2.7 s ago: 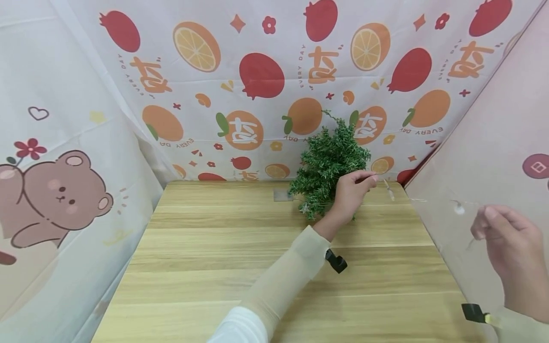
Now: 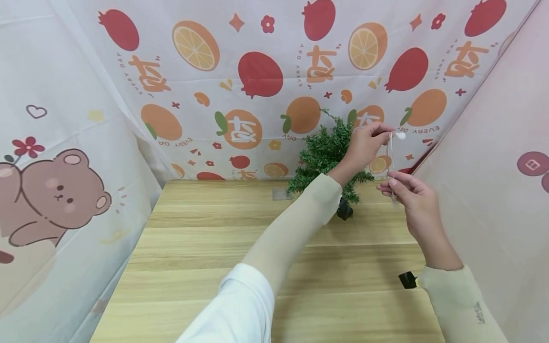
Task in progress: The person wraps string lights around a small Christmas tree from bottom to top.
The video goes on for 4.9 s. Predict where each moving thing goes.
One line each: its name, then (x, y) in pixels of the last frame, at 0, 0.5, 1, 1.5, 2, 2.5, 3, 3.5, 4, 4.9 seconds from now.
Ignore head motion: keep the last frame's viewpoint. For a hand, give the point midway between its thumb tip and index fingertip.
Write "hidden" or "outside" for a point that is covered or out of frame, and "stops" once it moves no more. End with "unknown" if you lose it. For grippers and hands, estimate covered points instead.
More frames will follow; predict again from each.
string lights with small white bulbs: (391, 157) (383, 140) (366, 120) (346, 111) (322, 117) (317, 135) (316, 149) (330, 160) (339, 160) (351, 151)
left hand: (382, 132) (375, 111) (358, 90) (331, 84) (309, 92) (303, 111) (302, 127) (306, 141) (313, 150) (321, 157)
right hand: (374, 178) (366, 168) (349, 146) (331, 130) (308, 131) (300, 148) (303, 165) (321, 173) (333, 176) (363, 143)

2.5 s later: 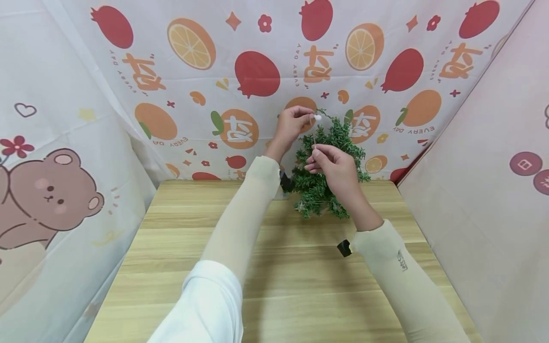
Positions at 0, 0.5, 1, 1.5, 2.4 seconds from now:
string lights with small white bulbs: (314, 135) (313, 150) (327, 160) (336, 160) (348, 151)
left hand: (300, 111) (299, 127) (303, 141) (310, 151) (318, 157)
right hand: (298, 148) (300, 165) (318, 174) (331, 176) (361, 143)

